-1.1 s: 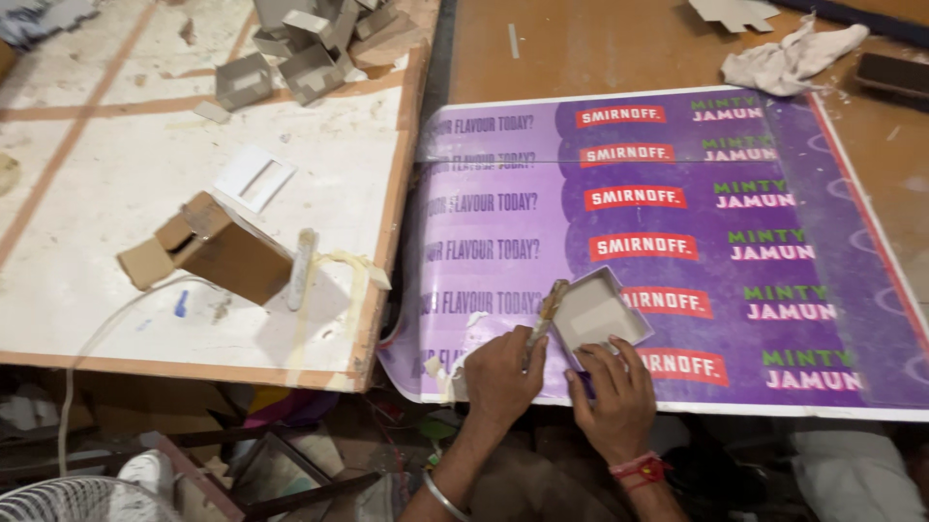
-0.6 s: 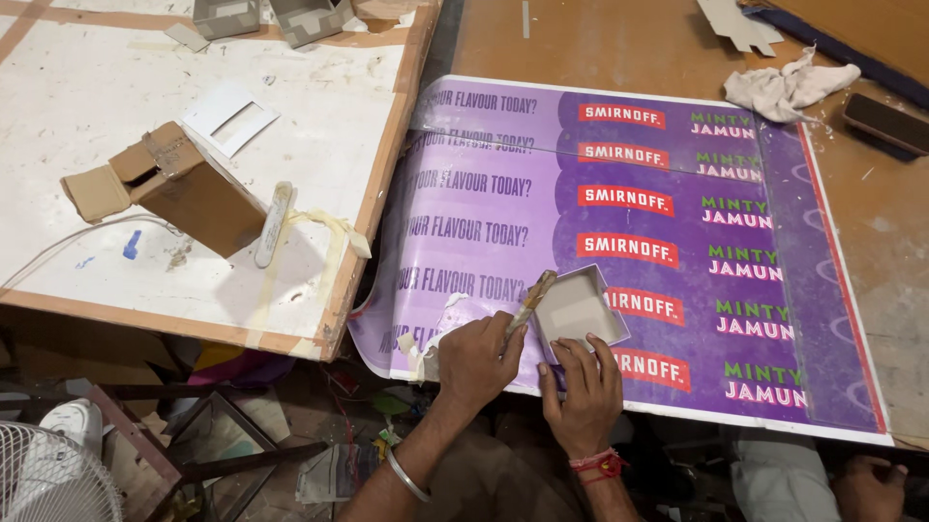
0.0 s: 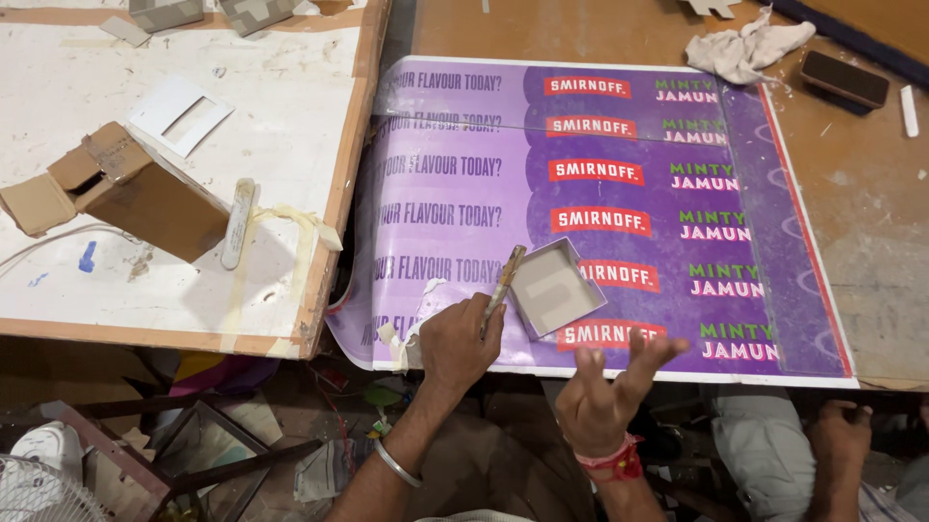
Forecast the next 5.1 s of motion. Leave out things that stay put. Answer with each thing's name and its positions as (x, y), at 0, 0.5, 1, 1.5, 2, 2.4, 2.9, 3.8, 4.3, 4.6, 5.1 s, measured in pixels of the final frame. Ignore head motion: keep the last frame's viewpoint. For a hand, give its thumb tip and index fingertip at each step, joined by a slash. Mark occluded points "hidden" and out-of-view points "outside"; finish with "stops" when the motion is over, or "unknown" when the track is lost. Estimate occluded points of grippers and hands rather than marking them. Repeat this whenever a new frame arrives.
right hand: (593, 352)/(580, 342) (616, 377)/(605, 402) (615, 374)/(597, 399) (615, 375)/(597, 403) (609, 373)/(588, 397) (603, 374)/(582, 395) (590, 371)/(580, 397) (503, 414)/(571, 406) (540, 394)/(525, 371) (504, 382)/(560, 383) (512, 345)/(520, 313)

